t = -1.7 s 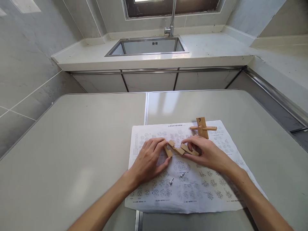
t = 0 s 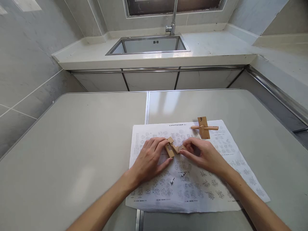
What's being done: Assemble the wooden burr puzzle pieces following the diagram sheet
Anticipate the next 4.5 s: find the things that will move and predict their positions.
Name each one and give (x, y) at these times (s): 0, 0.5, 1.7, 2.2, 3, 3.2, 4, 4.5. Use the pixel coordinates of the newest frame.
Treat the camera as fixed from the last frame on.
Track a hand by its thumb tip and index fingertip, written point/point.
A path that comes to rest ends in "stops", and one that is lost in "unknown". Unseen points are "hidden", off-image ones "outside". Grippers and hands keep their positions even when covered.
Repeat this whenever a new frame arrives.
notched wooden puzzle piece: (169, 151) (170, 151) (169, 152) (172, 158) (174, 161) (176, 162) (175, 160) (176, 163)
notched wooden puzzle piece: (185, 148) (186, 146) (179, 151) (179, 153) (179, 155) (179, 154) (174, 152) (172, 157)
left hand: (171, 158)/(172, 142) (171, 158)/(172, 143) (170, 158)/(172, 144) (171, 163)/(174, 150) (172, 165)/(177, 150) (173, 165)/(177, 150) stops
right hand: (180, 150)/(187, 153) (182, 146)/(185, 150) (179, 150)/(174, 150) (180, 150)/(175, 154) (177, 154)/(175, 152) (175, 154)/(177, 154) (176, 154)/(176, 149) (174, 159)/(172, 155)

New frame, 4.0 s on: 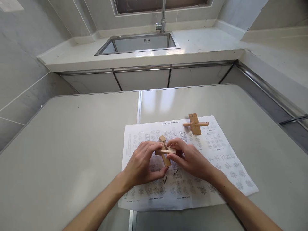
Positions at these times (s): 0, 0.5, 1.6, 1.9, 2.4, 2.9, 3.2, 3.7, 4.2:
right hand: (167, 153)/(168, 149) (165, 159)/(163, 155) (166, 157)/(167, 152) (166, 156)/(168, 152) (167, 157)/(168, 152) (167, 156)/(169, 153) (168, 156)/(169, 153) (170, 155)/(169, 152) (173, 147)/(170, 147)

